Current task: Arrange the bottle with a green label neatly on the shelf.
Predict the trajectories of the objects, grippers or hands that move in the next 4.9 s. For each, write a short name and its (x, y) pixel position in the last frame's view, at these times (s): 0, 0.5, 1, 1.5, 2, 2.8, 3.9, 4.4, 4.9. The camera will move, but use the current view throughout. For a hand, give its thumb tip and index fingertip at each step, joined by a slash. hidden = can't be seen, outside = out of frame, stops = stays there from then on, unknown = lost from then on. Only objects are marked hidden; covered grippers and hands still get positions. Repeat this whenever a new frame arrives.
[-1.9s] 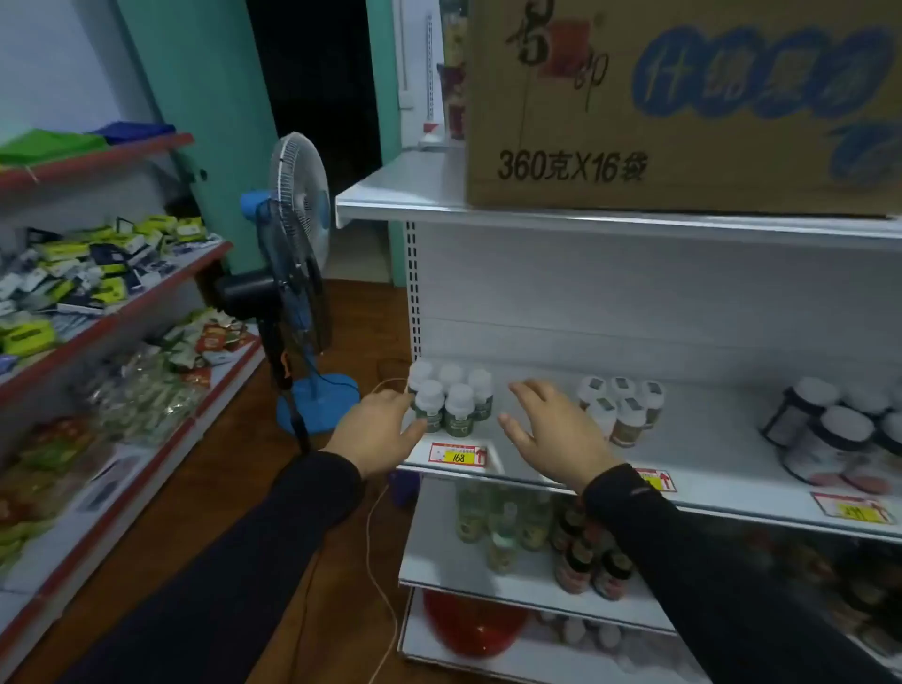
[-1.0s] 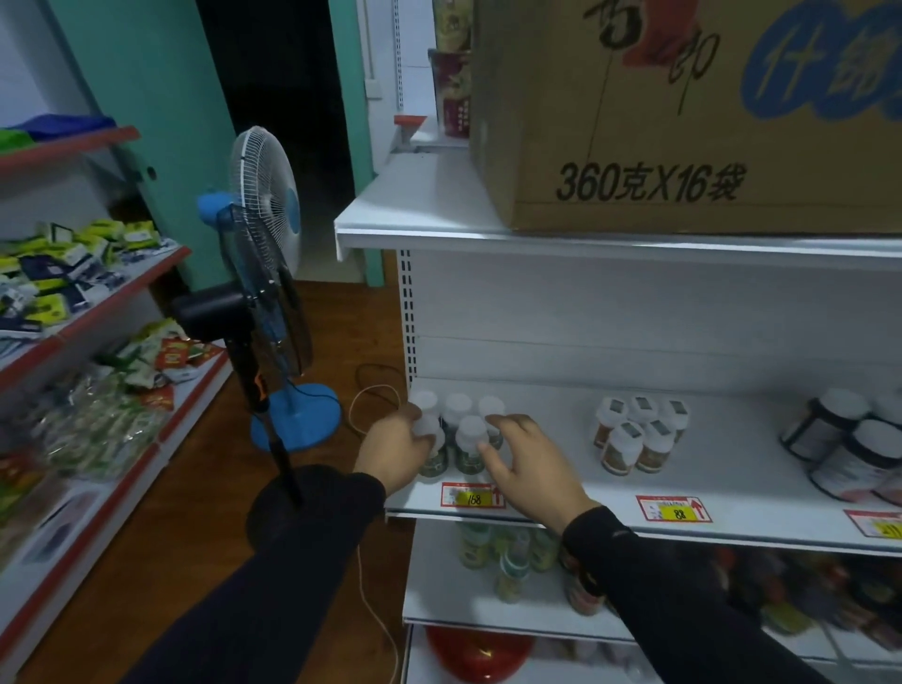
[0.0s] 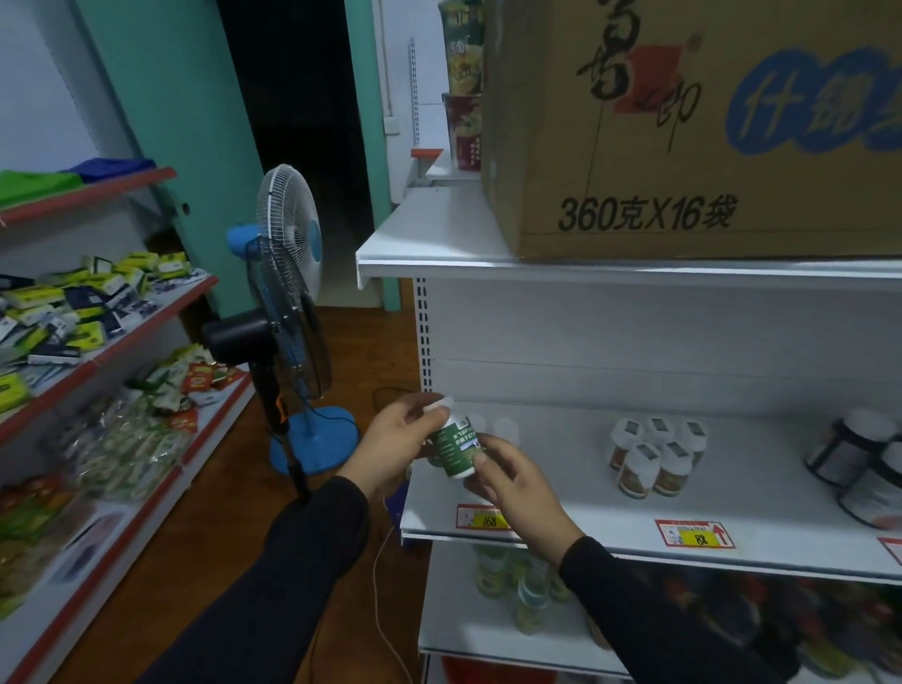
white bottle with green label: (455, 440) (459, 429) (463, 424) (467, 419) (467, 414) (445, 433) (456, 426) (444, 458) (451, 460)
left hand: (445, 408)/(445, 397) (444, 399)/(445, 390) (444, 389)/(445, 386) (452, 384)/(449, 384) (457, 379)/(450, 379) (437, 396)/(448, 425) (466, 437)/(458, 399) (453, 461)/(445, 434) (458, 466)/(449, 436)
right hand: (474, 455)/(466, 437) (479, 439)/(470, 429) (480, 435)/(475, 422) (477, 431)/(475, 419) (470, 437)/(476, 412) (451, 475)/(448, 435) (453, 455)/(459, 419) (526, 474)/(544, 442) (521, 494)/(536, 468)

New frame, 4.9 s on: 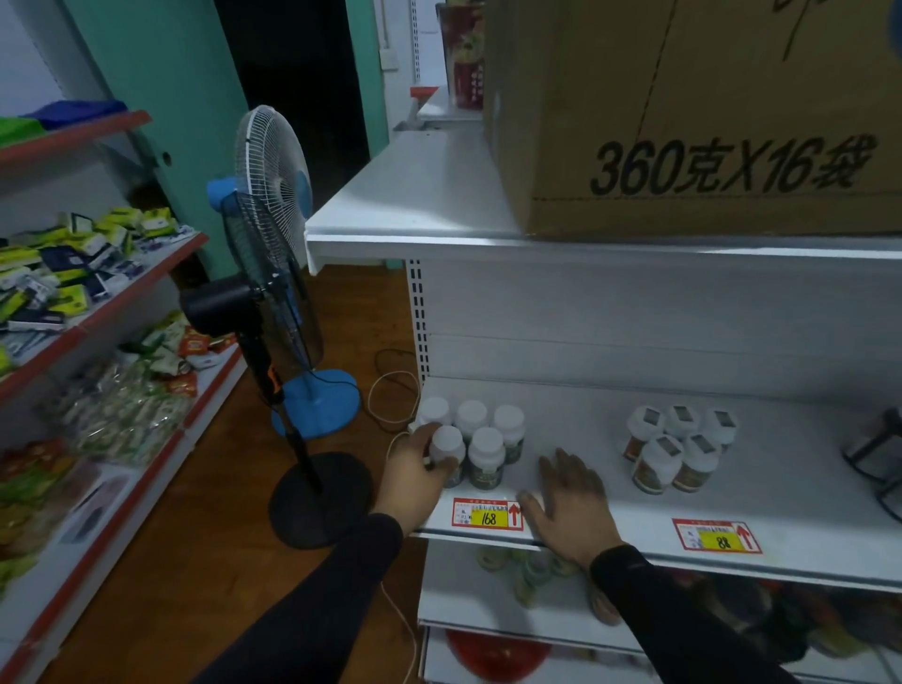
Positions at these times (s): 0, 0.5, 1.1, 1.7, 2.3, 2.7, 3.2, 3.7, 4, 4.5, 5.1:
white bottle with green label: (486, 457) (486, 458) (493, 439) (492, 424) (495, 407) (496, 400) (493, 395) (489, 401) (489, 400) (484, 415) (508, 415)
left hand: (454, 459)/(445, 425) (482, 445)/(471, 410) (495, 417)/(481, 391) (485, 380)/(483, 375) (485, 366)/(487, 366) (485, 363)/(481, 357) (476, 358)/(478, 350) (486, 361)/(479, 349) (483, 366)/(476, 360) (476, 367)/(478, 396) (518, 440)/(516, 394)
right hand: (525, 491)/(542, 457) (527, 493)/(543, 455) (528, 460)/(539, 436) (488, 456)/(507, 419) (497, 438)/(506, 403) (491, 438)/(507, 397) (506, 423)/(503, 398) (498, 432)/(499, 398) (506, 424)/(493, 402) (517, 424)/(492, 444) (502, 454)/(515, 402)

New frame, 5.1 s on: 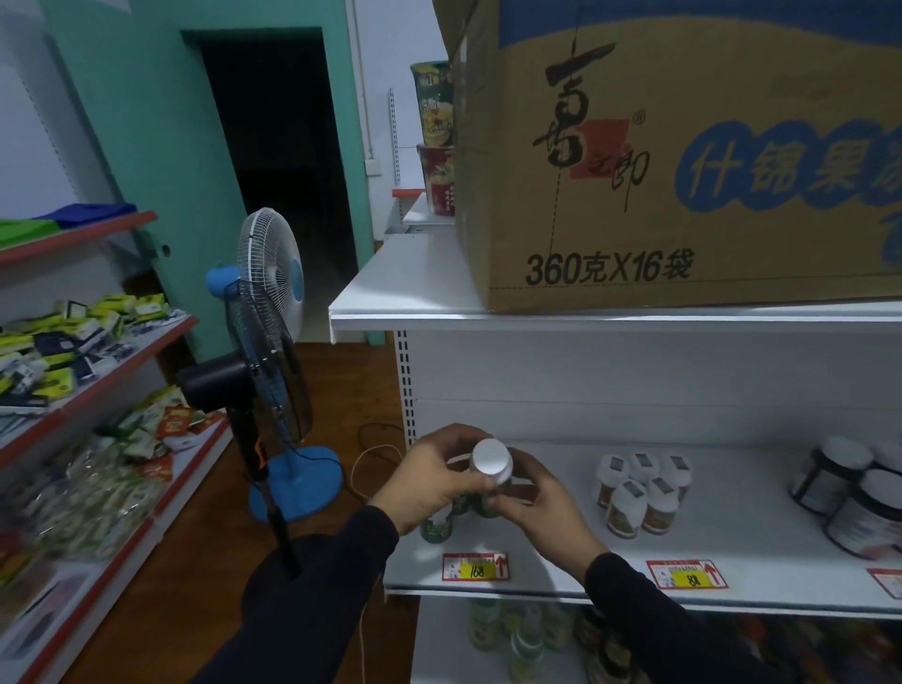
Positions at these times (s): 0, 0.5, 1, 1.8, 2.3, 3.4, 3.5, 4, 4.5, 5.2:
white bottle with green label: (489, 467) (483, 484) (477, 513) stops
white bottle with green label: hidden hidden (424, 464) (423, 469) (421, 459) (486, 471) (489, 471) (482, 465) (485, 459) (488, 456)
left hand: (497, 481)/(493, 441) (487, 477)/(480, 441) (485, 500)/(476, 472) (433, 463)/(417, 458) (423, 448)/(411, 446) (477, 420)/(483, 439) (482, 419)/(486, 432) (479, 420)/(476, 423) (473, 417)/(473, 421) (471, 413)/(469, 417)
right hand: (485, 498)/(494, 450) (487, 512)/(496, 477) (503, 538)/(528, 505) (506, 540)/(530, 547) (507, 539)/(524, 506) (477, 503)/(495, 460) (479, 501)/(498, 460) (475, 499)/(489, 455) (480, 497)/(494, 455) (495, 478)/(495, 455)

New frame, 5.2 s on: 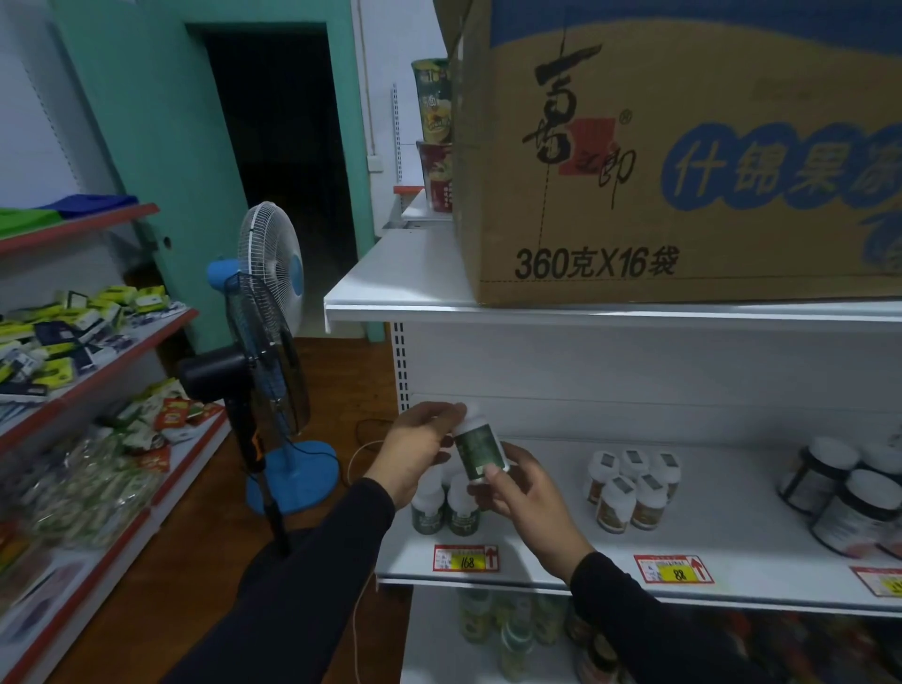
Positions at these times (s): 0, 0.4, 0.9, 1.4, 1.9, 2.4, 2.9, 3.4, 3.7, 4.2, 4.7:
white bottle with green label: (479, 447) (478, 445) (470, 440) (478, 442) (488, 453) (461, 431) (416, 445) (419, 460) (420, 455) hidden hidden
white bottle with green label: (449, 465) (449, 465) (449, 465) (449, 465) (449, 465) (449, 465) (449, 465) (449, 465) (449, 465) (452, 462) (453, 431)
left hand: (463, 405)/(462, 409) (468, 409)/(460, 408) (451, 409)/(461, 437) (477, 429)/(473, 408) (498, 469)/(498, 427) (467, 420)/(458, 402) (427, 434)/(416, 428) (430, 464)/(421, 457) (435, 449)/(423, 427) (458, 454)/(449, 436) (443, 400)/(437, 394)
right hand: (486, 469)/(487, 447) (489, 463)/(481, 449) (479, 476)/(475, 432) (481, 473)/(488, 436) (480, 475)/(490, 433) (478, 467)/(492, 427) (500, 488)/(519, 458) (501, 517)/(522, 492) (501, 528)/(518, 504) (499, 523)/(517, 503) (508, 474)/(515, 455)

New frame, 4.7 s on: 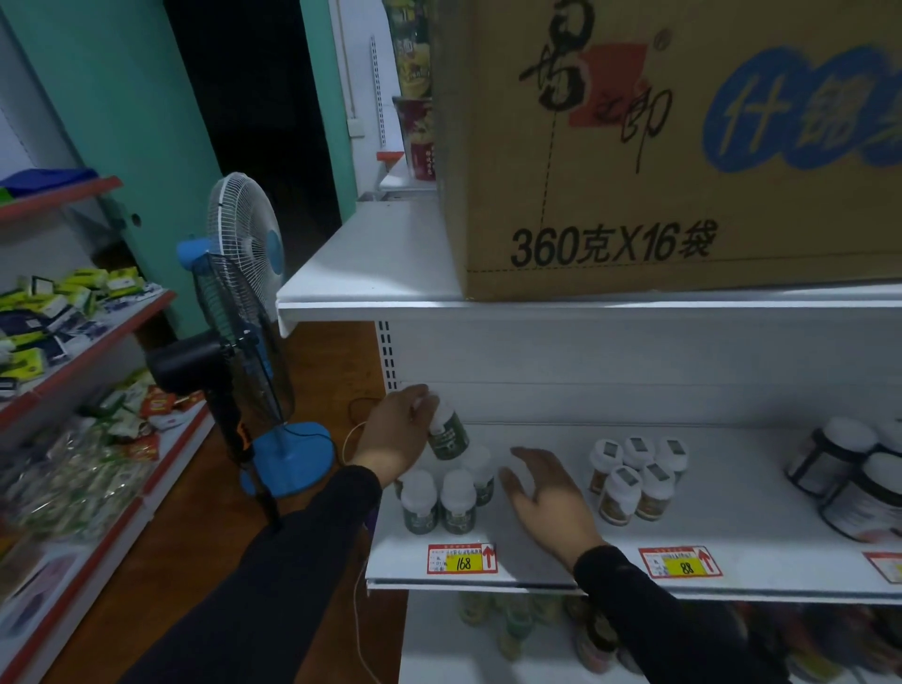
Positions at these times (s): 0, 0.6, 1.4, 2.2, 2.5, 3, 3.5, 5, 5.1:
white bottle with green label: (444, 427) (466, 449) (472, 434) (470, 441) (470, 441) (448, 457) (484, 448) (443, 453) (442, 455)
left hand: (431, 394)/(425, 386) (461, 411)/(461, 404) (456, 403)/(452, 391) (455, 400)/(457, 403) (453, 407)/(455, 402) (443, 408)/(448, 440) (491, 456)/(486, 417) (449, 453)/(446, 431) (450, 457)/(446, 437)
right hand: (504, 472)/(512, 449) (467, 474)/(472, 442) (467, 471)/(485, 429) (476, 471)/(479, 441) (486, 458)/(472, 445) (460, 488)/(456, 481) (470, 486)/(480, 438) (513, 513)/(533, 515) (512, 519)/(532, 519)

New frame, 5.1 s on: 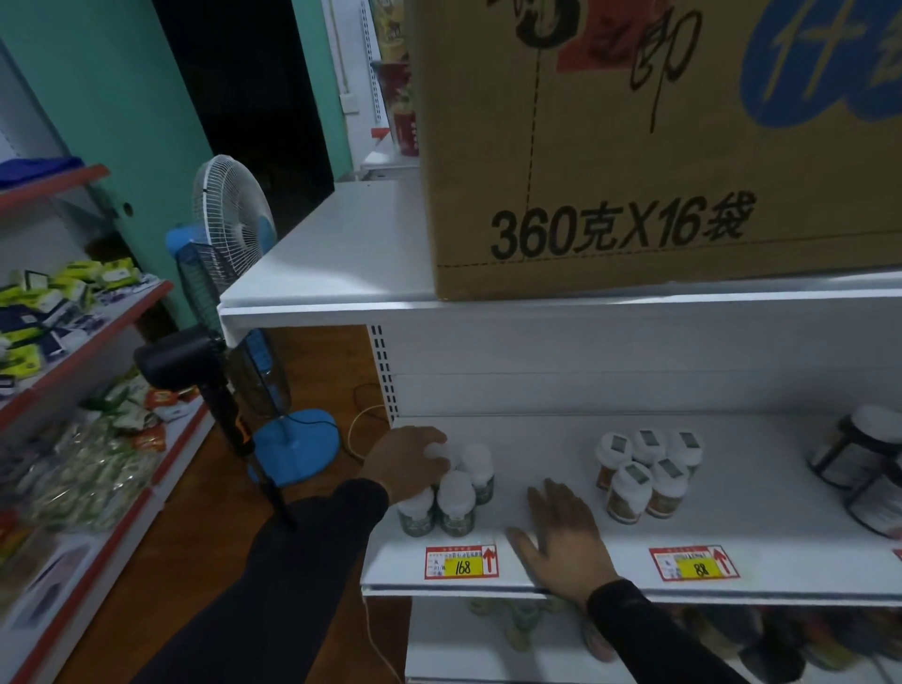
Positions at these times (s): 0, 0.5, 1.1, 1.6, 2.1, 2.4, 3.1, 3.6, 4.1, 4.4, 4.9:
white bottle with green label: (478, 471) (478, 471) (485, 462) (493, 443) (489, 439) (496, 439) (493, 435) (491, 432) (486, 431) (468, 443) (500, 438)
left hand: (446, 456)/(443, 433) (452, 441)/(450, 422) (489, 446)/(481, 417) (481, 407)/(482, 404) (473, 410)/(475, 400) (481, 407)/(479, 404) (467, 407)/(471, 394) (469, 403)/(473, 396) (465, 404)/(467, 401) (464, 413)/(469, 440) (502, 453)/(499, 405)
right hand: (513, 520)/(536, 516) (517, 522)/(538, 525) (520, 513)/(532, 481) (488, 501)/(513, 452) (508, 484)/(499, 467) (490, 500)/(513, 461) (506, 472)/(498, 461) (511, 466)/(496, 456) (512, 465)/(489, 464) (504, 471)/(480, 494) (490, 501)/(500, 459)

